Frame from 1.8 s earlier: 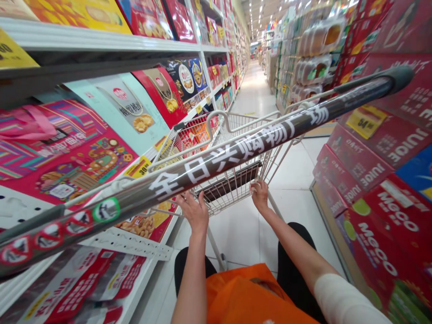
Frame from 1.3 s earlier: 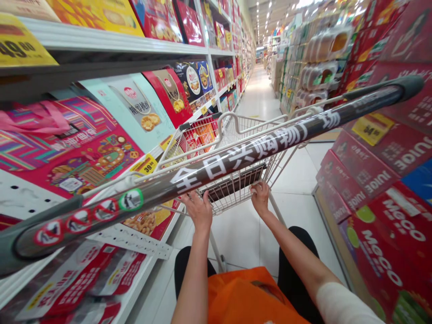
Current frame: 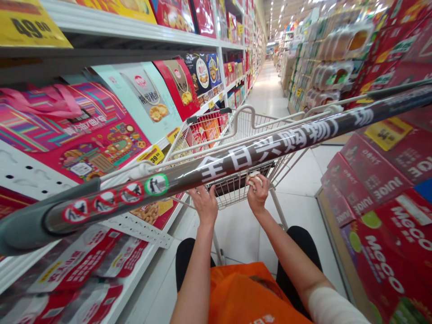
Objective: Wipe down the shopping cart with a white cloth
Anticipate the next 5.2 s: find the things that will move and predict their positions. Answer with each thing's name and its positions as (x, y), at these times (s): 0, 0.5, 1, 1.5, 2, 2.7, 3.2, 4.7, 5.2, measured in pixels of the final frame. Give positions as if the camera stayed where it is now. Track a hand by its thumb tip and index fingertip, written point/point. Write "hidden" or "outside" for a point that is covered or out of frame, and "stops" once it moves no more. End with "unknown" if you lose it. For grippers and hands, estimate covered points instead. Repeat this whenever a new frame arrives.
white cloth: (253, 181) (251, 183) (246, 186) (240, 188) (235, 191) (229, 198) (224, 197) (210, 200) (204, 201)
left hand: (214, 186)/(199, 181) (214, 187)/(201, 181) (214, 187)/(202, 182) (215, 187)/(202, 181) (215, 187)/(205, 180) (214, 191)/(205, 179) (193, 197)/(174, 195) (186, 199)/(190, 193) (180, 199)/(193, 191)
right hand: (253, 184)/(248, 180) (251, 187)/(246, 184) (246, 190)/(241, 187) (241, 192)/(235, 189) (236, 194)/(231, 190) (231, 200)/(225, 196) (227, 200)/(219, 197) (210, 204)/(205, 202) (205, 208)/(199, 205)

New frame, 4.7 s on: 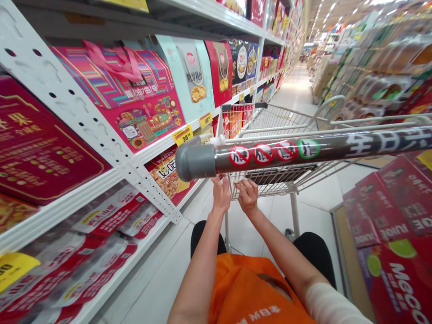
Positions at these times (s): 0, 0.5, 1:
white cloth: (240, 185) (233, 186) (230, 189)
left hand: (225, 178)/(224, 174) (215, 177)/(225, 173) (215, 176)/(223, 175)
right hand: (239, 190)/(234, 186) (234, 192)/(227, 188) (231, 193)/(225, 189)

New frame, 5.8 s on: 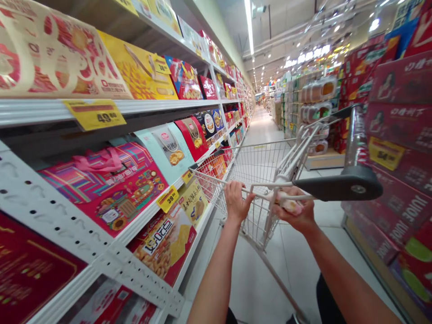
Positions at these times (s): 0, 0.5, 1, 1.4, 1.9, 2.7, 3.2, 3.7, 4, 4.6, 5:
metal wire shopping cart: (260, 184) (272, 182) (271, 182) (273, 180) (269, 180) (262, 186) (259, 191) (256, 193) (256, 192) (250, 192) (248, 193)
white cloth: (290, 204) (328, 188) (353, 188) (362, 188) (389, 180) (332, 160) (371, 140) (347, 170) (340, 177) (329, 183) (329, 185)
left hand: (254, 196)/(247, 191) (283, 190)/(266, 190) (290, 186)/(274, 191) (290, 187)/(273, 191) (292, 186)/(275, 190) (311, 186)/(293, 190) (319, 189)/(299, 191) (319, 189)/(299, 192) (318, 190)/(299, 193) (268, 182)/(255, 197) (268, 182)/(256, 196)
right hand: (273, 203)/(283, 205) (310, 196)/(324, 192) (330, 191)/(346, 189) (338, 189)/(356, 191) (379, 186)/(376, 180) (324, 170)/(318, 166) (363, 150)/(358, 149) (349, 178)/(346, 164) (338, 186)/(333, 168) (336, 184)/(328, 169) (322, 192)/(330, 168)

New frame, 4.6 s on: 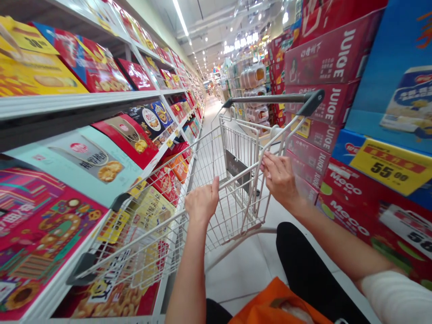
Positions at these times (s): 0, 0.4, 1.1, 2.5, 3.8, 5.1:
metal wire shopping cart: (203, 193) (201, 195) (199, 197) (198, 199) (200, 201) (200, 203)
white cloth: (264, 166) (264, 167) (267, 167) (270, 165) (268, 169) (262, 183)
right hand: (269, 165)/(260, 154) (261, 174)/(262, 153) (273, 169)/(261, 154) (277, 174)/(266, 163) (273, 177)/(263, 167) (263, 189)/(256, 180)

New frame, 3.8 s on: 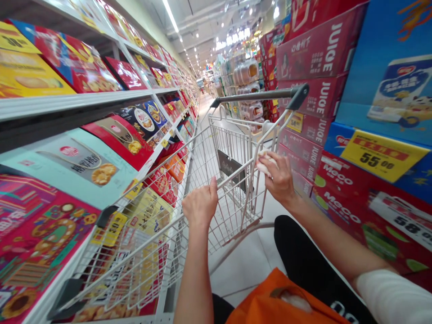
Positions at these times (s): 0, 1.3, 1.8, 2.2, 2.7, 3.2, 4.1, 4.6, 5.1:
metal wire shopping cart: (198, 198) (197, 201) (196, 201) (196, 203) (196, 202) (195, 203) (195, 202) (192, 205) (190, 207)
white cloth: (263, 164) (258, 178) (243, 188) (244, 189) (236, 179) (237, 176) (228, 182) (243, 170) (233, 172)
left hand: (213, 179)/(209, 196) (214, 180)/(209, 196) (213, 180)/(209, 196) (214, 181)/(210, 196) (213, 181)/(209, 196) (213, 182)/(210, 197) (212, 183)/(210, 198) (217, 189)/(214, 197) (209, 197)/(211, 192)
right hand: (268, 172)/(258, 162) (259, 184)/(252, 176) (249, 192)/(238, 178) (251, 193)/(238, 182) (245, 185)/(229, 171) (242, 179)/(232, 169) (238, 188)/(225, 179) (242, 169)/(240, 164) (235, 174)/(226, 170)

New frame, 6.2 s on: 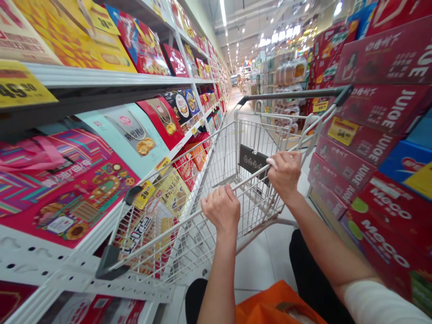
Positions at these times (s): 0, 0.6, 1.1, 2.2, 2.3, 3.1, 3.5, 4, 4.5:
white cloth: (271, 162) (277, 164) (254, 181) (246, 186) (254, 180) (237, 190) (265, 167) (252, 179) (241, 186)
left hand: (226, 186)/(226, 195) (238, 192)/(235, 202) (243, 189)/(240, 198) (242, 192)/(240, 195) (238, 201)/(236, 194) (217, 215)/(212, 210) (222, 214)/(218, 213) (223, 213)/(217, 209) (224, 209)/(218, 207)
right hand: (273, 160)/(268, 165) (281, 163)/(272, 163) (260, 182)/(251, 177) (250, 187)/(244, 180) (258, 182)/(250, 176) (240, 193)/(232, 186) (266, 166)/(260, 162) (259, 179)/(248, 176) (250, 189)/(238, 183)

